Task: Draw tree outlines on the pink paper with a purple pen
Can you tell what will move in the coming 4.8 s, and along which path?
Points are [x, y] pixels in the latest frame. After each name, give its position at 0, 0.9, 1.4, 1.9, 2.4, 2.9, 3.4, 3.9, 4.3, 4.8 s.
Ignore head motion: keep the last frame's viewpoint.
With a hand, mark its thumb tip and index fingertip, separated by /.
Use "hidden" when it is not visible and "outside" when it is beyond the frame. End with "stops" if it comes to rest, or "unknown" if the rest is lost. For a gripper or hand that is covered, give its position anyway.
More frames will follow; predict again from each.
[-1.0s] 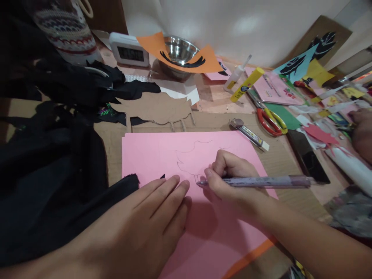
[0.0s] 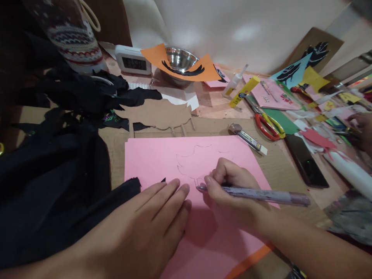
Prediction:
purple pen: [253, 194] [254, 193] [255, 194] [326, 191] [273, 208] [257, 200] [259, 200] [260, 199] [263, 199] [321, 191]
left hand: [176, 232]/[187, 205] [162, 228]/[188, 206] [168, 231]/[187, 207] [170, 222]/[185, 201] [166, 217]/[185, 202] [166, 227]/[186, 203] [159, 230]/[186, 204] [160, 229]/[186, 203] [159, 229]/[184, 204] [167, 221]/[187, 203]
right hand: [201, 178]/[221, 186] [200, 180]/[220, 188] [201, 183]/[222, 190] [238, 160]/[271, 179] [211, 188]/[234, 197] [201, 185]/[221, 193] [203, 186]/[225, 193] [205, 184]/[225, 192] [208, 183]/[230, 193] [253, 156]/[280, 177]

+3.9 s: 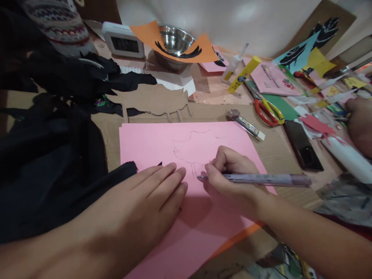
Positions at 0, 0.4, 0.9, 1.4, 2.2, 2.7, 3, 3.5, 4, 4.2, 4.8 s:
purple pen: [255, 179] [257, 179] [314, 166] [249, 184] [251, 184] [250, 185] [255, 184] [253, 183] [255, 189] [254, 187] [253, 186]
left hand: [156, 207]/[183, 186] [155, 207]/[181, 187] [164, 201]/[183, 186] [169, 199]/[185, 184] [167, 203]/[185, 186] [165, 201]/[184, 185] [165, 203]/[184, 186] [168, 203]/[185, 185] [167, 203]/[185, 185] [167, 201]/[185, 184] [167, 200]/[183, 185]
right hand: [201, 168]/[221, 174] [204, 167]/[226, 175] [249, 136]/[275, 156] [199, 175]/[219, 180] [198, 173]/[219, 178] [198, 176]/[218, 180] [203, 170]/[222, 178] [200, 171]/[221, 177] [202, 178]/[220, 183] stops

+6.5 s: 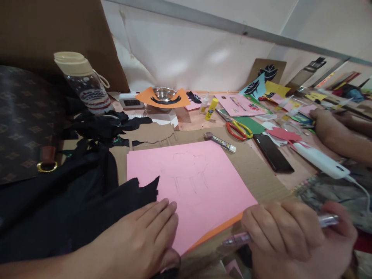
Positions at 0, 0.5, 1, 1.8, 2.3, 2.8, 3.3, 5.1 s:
purple pen: [282, 231] [261, 233] [233, 234] [219, 217] [218, 218] [219, 218] [250, 187] [209, 155]
pink paper with sketch: [185, 170] [185, 170] [185, 170] [185, 170] [185, 170] [185, 170] [188, 179] [188, 180]
left hand: [178, 251]/[180, 215] [180, 245]/[183, 214] [180, 244]/[188, 239] [186, 252]/[191, 252] [186, 250]/[190, 255] [187, 251]/[191, 257] [176, 240]/[177, 200] unknown
right hand: [329, 195]/[306, 246] [298, 203]/[284, 252] [257, 195]/[249, 250] [244, 178]/[241, 213] [241, 181]/[242, 212] [254, 174]/[241, 216] [277, 167]/[236, 180] [184, 163]/[196, 162]

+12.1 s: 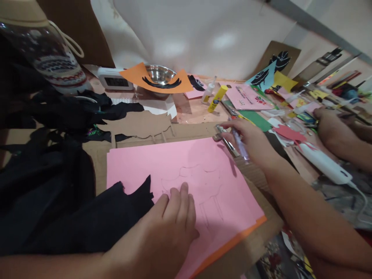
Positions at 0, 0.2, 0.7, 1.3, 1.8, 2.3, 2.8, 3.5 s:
purple pen: [238, 142] [278, 182] [226, 154] [219, 157] [221, 155] stops
left hand: [198, 228]/[211, 196] [189, 228]/[203, 198] [194, 233]/[205, 202] [190, 219]/[194, 207] [187, 224]/[193, 209] [186, 226]/[192, 209] [188, 225]/[192, 207] [186, 231]/[192, 208]
right hand: [224, 134]/[219, 131] [225, 160]/[215, 166] [187, 166]/[206, 163] [183, 168]/[201, 165] [185, 168]/[203, 165] [187, 168]/[203, 165] [192, 166]/[207, 162] [190, 168]/[207, 165]

